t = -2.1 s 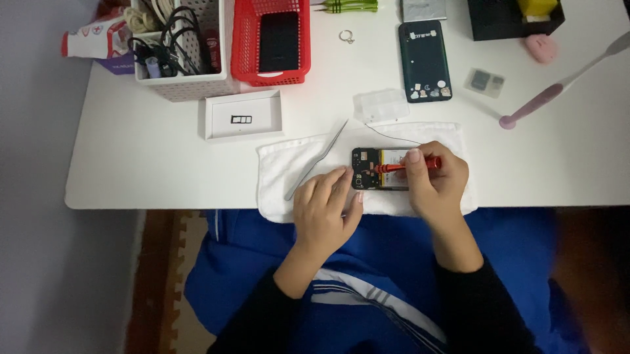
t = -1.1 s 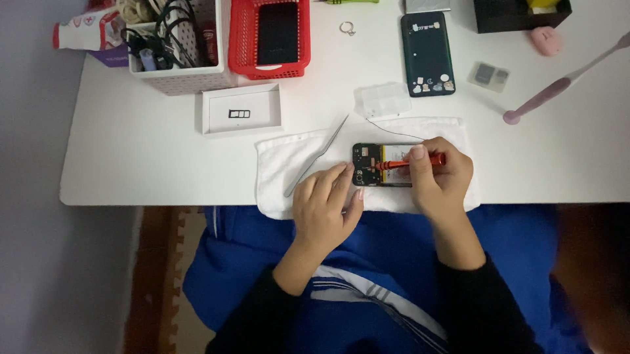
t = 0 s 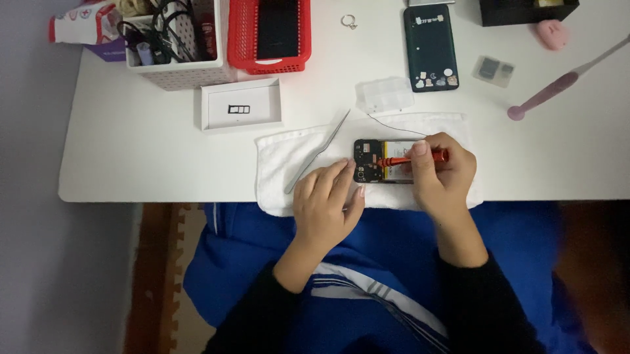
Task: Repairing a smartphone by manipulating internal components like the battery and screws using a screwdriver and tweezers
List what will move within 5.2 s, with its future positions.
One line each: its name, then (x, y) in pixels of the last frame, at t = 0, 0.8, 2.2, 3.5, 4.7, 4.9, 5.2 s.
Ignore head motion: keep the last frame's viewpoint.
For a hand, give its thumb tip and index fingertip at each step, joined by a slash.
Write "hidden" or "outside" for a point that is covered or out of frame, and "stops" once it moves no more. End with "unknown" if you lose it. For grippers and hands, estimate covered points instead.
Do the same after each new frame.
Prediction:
red precision screwdriver: (409, 159) (407, 162) (349, 143) (383, 146) (422, 124) (443, 119) (436, 119)
left hand: (363, 189)/(356, 163) (363, 189)/(356, 165) (358, 150)/(359, 162) (365, 152)/(357, 177) (371, 186)/(365, 162) stops
right hand: (420, 141)/(410, 157) (415, 142)/(411, 157) (341, 152)/(342, 136) (361, 152)/(360, 140) (418, 122)/(418, 118) (444, 110)/(441, 110) (435, 114)/(431, 112)

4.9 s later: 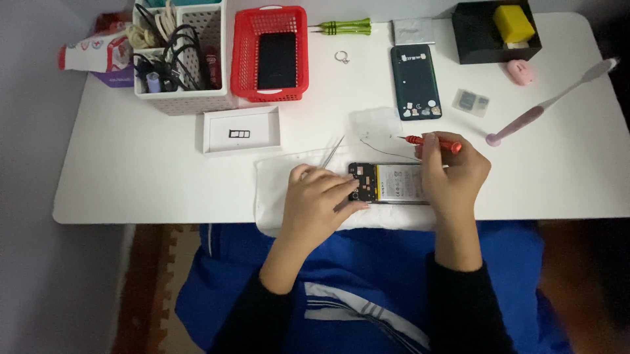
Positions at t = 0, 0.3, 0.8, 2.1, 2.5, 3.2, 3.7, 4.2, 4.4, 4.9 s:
red precision screwdriver: (430, 143) (424, 142) (430, 142) (396, 170) (394, 171) (398, 171) (398, 173) (404, 175) (404, 174) (398, 176)
left hand: (366, 204)/(358, 183) (368, 203)/(358, 182) (365, 202)/(357, 178) (364, 209)/(355, 168) (364, 208)/(356, 168) (364, 204)/(357, 182) (362, 197)/(358, 194) stops
right hand: (431, 134)/(429, 134) (424, 138)/(420, 137) (428, 137)/(424, 138) (393, 157)/(389, 173) (391, 156)/(388, 171) (401, 154)/(392, 171) (402, 155)/(392, 173) (411, 159)/(396, 174) (412, 158)/(398, 175) (406, 159)/(392, 174)

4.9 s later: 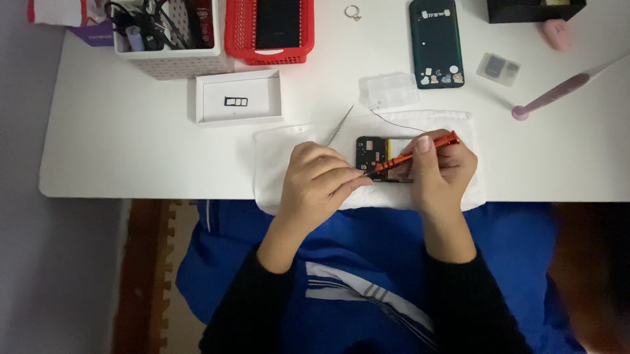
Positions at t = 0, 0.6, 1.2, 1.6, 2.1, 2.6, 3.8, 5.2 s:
red precision screwdriver: (413, 154) (399, 160) (402, 156) (399, 155) (400, 153) (404, 152) (401, 154) (368, 152)
left hand: (372, 175)/(363, 175) (375, 175)/(364, 167) (352, 164)/(356, 162) (352, 161)/(356, 164) (352, 169)/(361, 151) (356, 181)/(367, 147) (357, 179)/(367, 150) (364, 166)/(360, 176)
right hand: (424, 136)/(406, 152) (400, 145)/(392, 159) (396, 143)/(390, 161) (390, 142)/(387, 156) (395, 140)/(391, 152) (406, 138)/(398, 149) (393, 141)/(390, 155) (361, 164)/(358, 148)

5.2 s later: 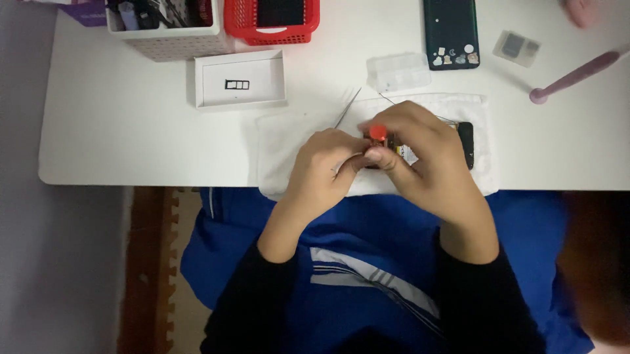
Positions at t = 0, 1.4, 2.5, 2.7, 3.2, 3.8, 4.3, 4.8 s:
red precision screwdriver: (377, 138) (378, 148) (392, 138) (442, 123) (442, 99) (430, 96) (428, 99) (496, 100)
left hand: (373, 152)/(367, 163) (378, 158)/(367, 154) (372, 151)/(383, 144) (400, 167)/(398, 127) (422, 180)/(417, 135) (422, 182)/(414, 143) (422, 181)/(416, 144) (405, 169)/(405, 164)
right hand: (370, 150)/(367, 133) (353, 157)/(378, 148) (369, 146)/(376, 147) (438, 113)/(441, 121) (439, 96)/(435, 92) (427, 95)/(426, 89) (424, 97)/(422, 90) (520, 87)/(501, 94)

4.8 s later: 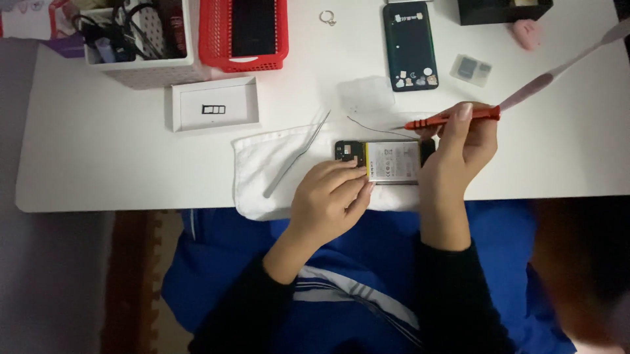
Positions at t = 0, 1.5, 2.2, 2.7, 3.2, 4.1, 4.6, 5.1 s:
red precision screwdriver: (449, 119) (397, 133) (375, 142) (363, 139) (368, 143) stops
left hand: (373, 185)/(372, 180) (368, 188)/(359, 201) (367, 190)/(361, 202) (358, 153)/(361, 117) (362, 152)/(373, 140) (371, 155)/(367, 144) (384, 154)/(372, 130) (369, 152)/(371, 146)
right hand: (467, 108)/(453, 113) (391, 124)/(387, 137) (352, 147)/(351, 144) (352, 143)/(340, 119) (363, 135)/(345, 124) (364, 144)/(346, 128) stops

